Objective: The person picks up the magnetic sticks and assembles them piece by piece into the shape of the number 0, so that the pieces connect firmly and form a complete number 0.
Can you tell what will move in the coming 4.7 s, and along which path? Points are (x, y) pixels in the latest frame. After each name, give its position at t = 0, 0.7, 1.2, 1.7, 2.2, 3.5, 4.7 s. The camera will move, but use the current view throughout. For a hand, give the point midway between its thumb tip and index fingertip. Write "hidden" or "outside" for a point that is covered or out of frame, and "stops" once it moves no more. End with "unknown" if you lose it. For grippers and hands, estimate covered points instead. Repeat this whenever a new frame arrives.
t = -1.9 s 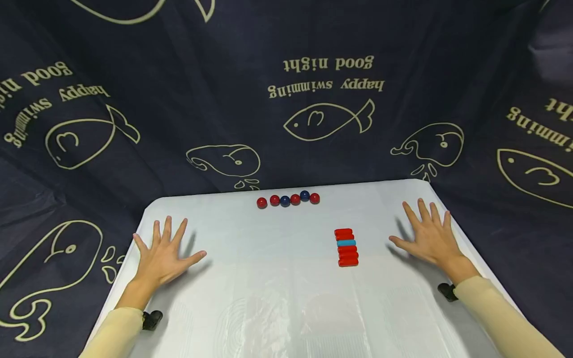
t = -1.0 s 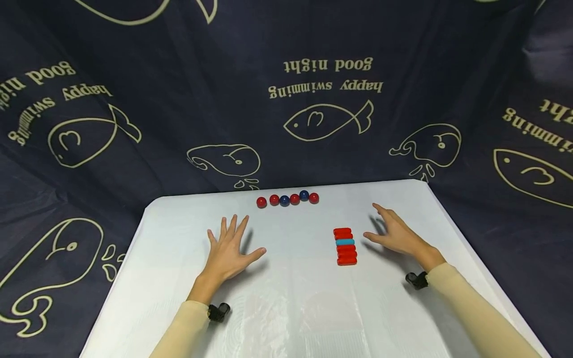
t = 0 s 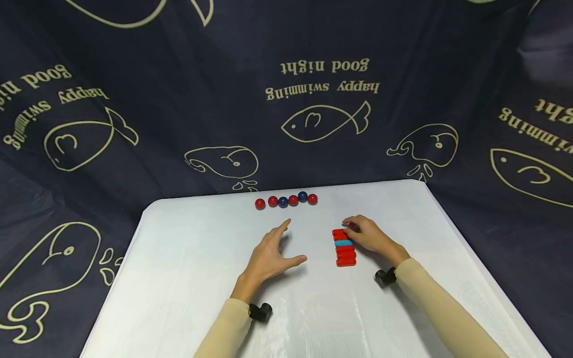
red magnetic stick: (340, 232) (340, 231) (322, 232) (303, 240) (298, 242) stops
left hand: (300, 238) (311, 239) (312, 233) (302, 241) (293, 244) stops
right hand: (346, 228) (346, 231) (327, 232) (308, 240) (300, 244) (311, 205) (314, 199)

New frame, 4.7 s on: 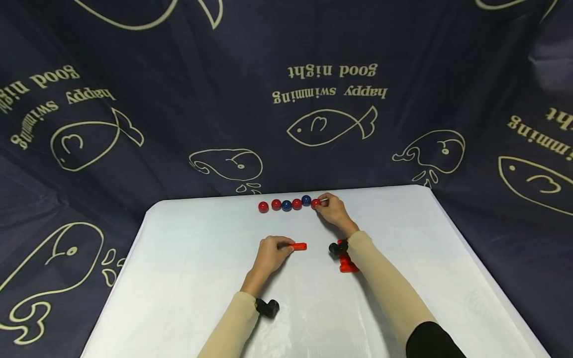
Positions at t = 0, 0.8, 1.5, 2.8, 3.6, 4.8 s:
red magnetic ball: (316, 204) (314, 217) (313, 240) stops
left hand: (295, 247) (293, 246) (293, 247) (290, 244) (262, 214) (264, 217)
right hand: (318, 203) (316, 217) (315, 241) (309, 244) stops

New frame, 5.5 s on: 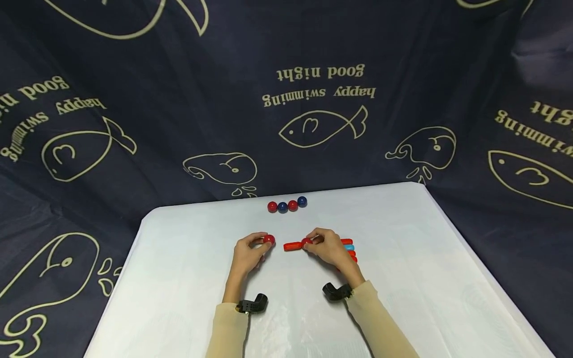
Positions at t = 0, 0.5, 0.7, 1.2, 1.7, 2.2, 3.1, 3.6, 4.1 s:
red magnetic ball: (269, 240) (274, 246) (277, 248) (277, 248) (277, 245) (278, 240) stops
red magnetic stick: (346, 242) (346, 242) (346, 242) (346, 242) (346, 242) (341, 242) (341, 237) (324, 239) (299, 248)
left hand: (269, 240) (275, 247) (278, 248) (277, 248) (277, 245) (278, 239) stops
right hand: (306, 244) (306, 244) (305, 244) (305, 243) (312, 237) (344, 236) (345, 237) (326, 240) (300, 251)

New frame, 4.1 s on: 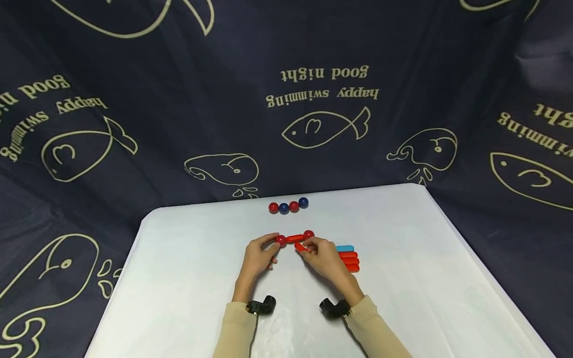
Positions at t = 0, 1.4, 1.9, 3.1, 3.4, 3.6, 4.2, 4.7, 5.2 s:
red magnetic stick: (302, 249) (285, 254) (283, 254) stops
dark blue magnetic ball: (304, 203) (304, 203) (304, 203) (304, 203) (303, 203) (303, 203) (303, 203) (303, 199) (294, 217)
right hand: (302, 252) (288, 260) (285, 261) (305, 207) (308, 202) (306, 202) (304, 202) (304, 199) (295, 218)

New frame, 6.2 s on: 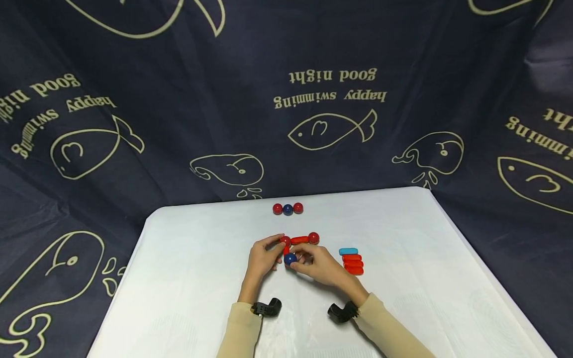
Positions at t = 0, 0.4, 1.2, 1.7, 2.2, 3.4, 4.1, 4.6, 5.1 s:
dark blue magnetic ball: (290, 260) (290, 272) (289, 270) (289, 263) stops
light blue magnetic stick: (348, 252) (348, 252) (348, 252) (348, 252) (348, 252) (348, 248) (350, 243) (342, 247) (336, 243)
left hand: (285, 241) (285, 241) (281, 239) (288, 259) stops
right hand: (290, 262) (289, 276) (289, 274) (291, 266) (313, 254) (353, 249) (356, 246) (347, 247) (340, 247)

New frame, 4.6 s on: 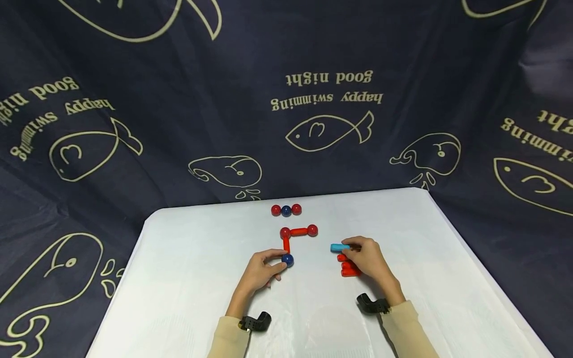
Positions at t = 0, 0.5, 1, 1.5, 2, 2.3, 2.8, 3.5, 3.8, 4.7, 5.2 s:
light blue magnetic stick: (339, 248) (333, 244) (321, 251) (312, 258) (308, 260) (306, 262) (302, 261) (300, 267) (297, 270) (290, 276) (290, 276)
right hand: (345, 248) (338, 247) (326, 254) (316, 261) (312, 264) (310, 266) (306, 265) (303, 272) (299, 275) (290, 276) (292, 264)

